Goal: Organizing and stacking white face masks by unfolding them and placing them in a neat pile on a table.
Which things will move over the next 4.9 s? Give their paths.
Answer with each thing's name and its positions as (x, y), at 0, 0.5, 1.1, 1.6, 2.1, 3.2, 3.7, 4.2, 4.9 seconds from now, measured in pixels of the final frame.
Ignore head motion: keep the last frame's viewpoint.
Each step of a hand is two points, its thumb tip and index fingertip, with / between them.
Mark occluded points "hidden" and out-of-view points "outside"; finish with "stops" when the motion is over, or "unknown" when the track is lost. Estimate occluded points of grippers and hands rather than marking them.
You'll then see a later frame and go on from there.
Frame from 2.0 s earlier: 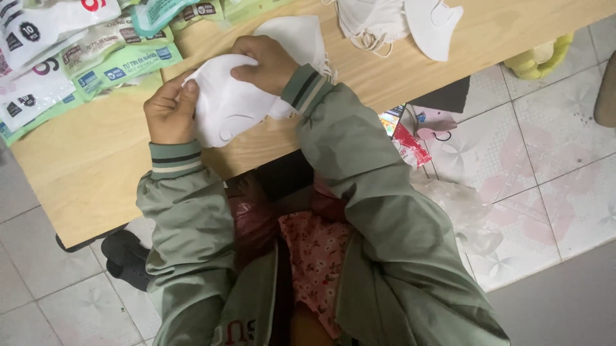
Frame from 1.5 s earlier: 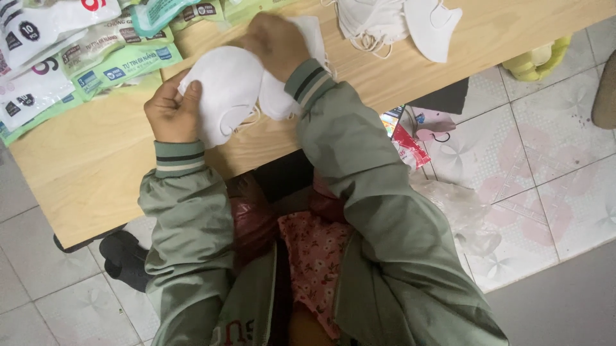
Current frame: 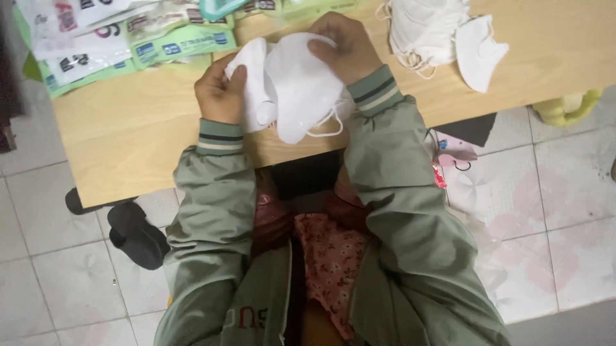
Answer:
stack of white face masks: (252, 85) (265, 92) (271, 93) (266, 82) (265, 80) (269, 88) (266, 88) (263, 87) (273, 87)
white face mask: (302, 85) (268, 87) (269, 93) (259, 81) (260, 78) hidden hidden hidden hidden
white face mask: hidden hidden hidden (324, 73) (319, 69) (270, 89) (266, 88) hidden hidden
white face mask: hidden hidden hidden hidden hidden (321, 73) (318, 73) (309, 76) (277, 87)
left hand: (239, 67)/(237, 54) (247, 68)/(244, 53) (254, 71)/(251, 55) (236, 65)/(231, 45) (233, 66)/(239, 56) (244, 67)/(241, 59) (240, 69)/(233, 49) (239, 68)/(244, 58) (247, 69)/(245, 56)
right hand: (310, 38)/(311, 37) (296, 44)/(298, 43) (285, 51)/(289, 49) (325, 48)/(341, 23) (339, 27)/(338, 28) (321, 50)/(341, 23) (327, 42)/(336, 30) (321, 36)/(328, 35) (330, 47)/(335, 25)

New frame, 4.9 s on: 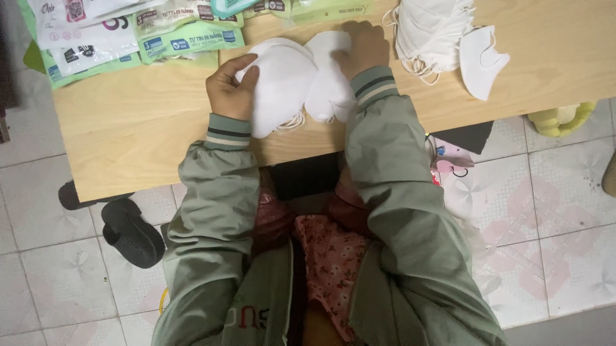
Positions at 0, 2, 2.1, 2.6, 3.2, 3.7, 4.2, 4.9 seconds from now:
white face mask: hidden hidden (444, 62) (444, 62) (444, 62) (439, 66) (464, 71) (340, 85)
left hand: (254, 68)/(253, 55) (248, 60)/(251, 52) (247, 57)/(259, 54) (252, 63)/(249, 51) (259, 65)/(262, 54) (255, 65)/(259, 54) (247, 49)/(262, 57) (261, 65)/(257, 57)
right hand: (336, 51)/(342, 29) (299, 53)/(304, 53) (296, 58)/(299, 57) (328, 49)/(341, 24) (329, 60)/(356, 29) (349, 31)/(354, 17) (317, 46)/(315, 42) (333, 59)/(356, 30)

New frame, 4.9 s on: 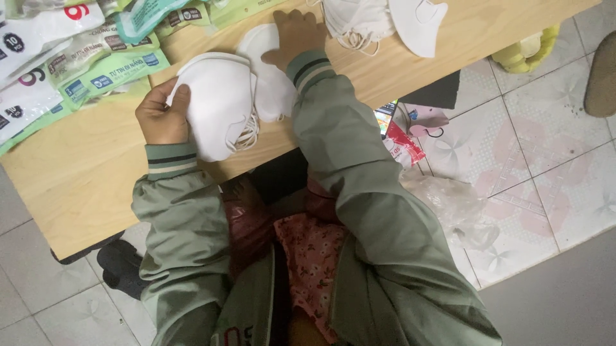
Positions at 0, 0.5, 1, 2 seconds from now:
white face mask: (269, 73) (268, 75) (233, 74) (213, 100)
right hand: (265, 57)/(279, 20) (275, 27)/(271, 35) (243, 19)/(243, 29) (259, 54)/(273, 20)

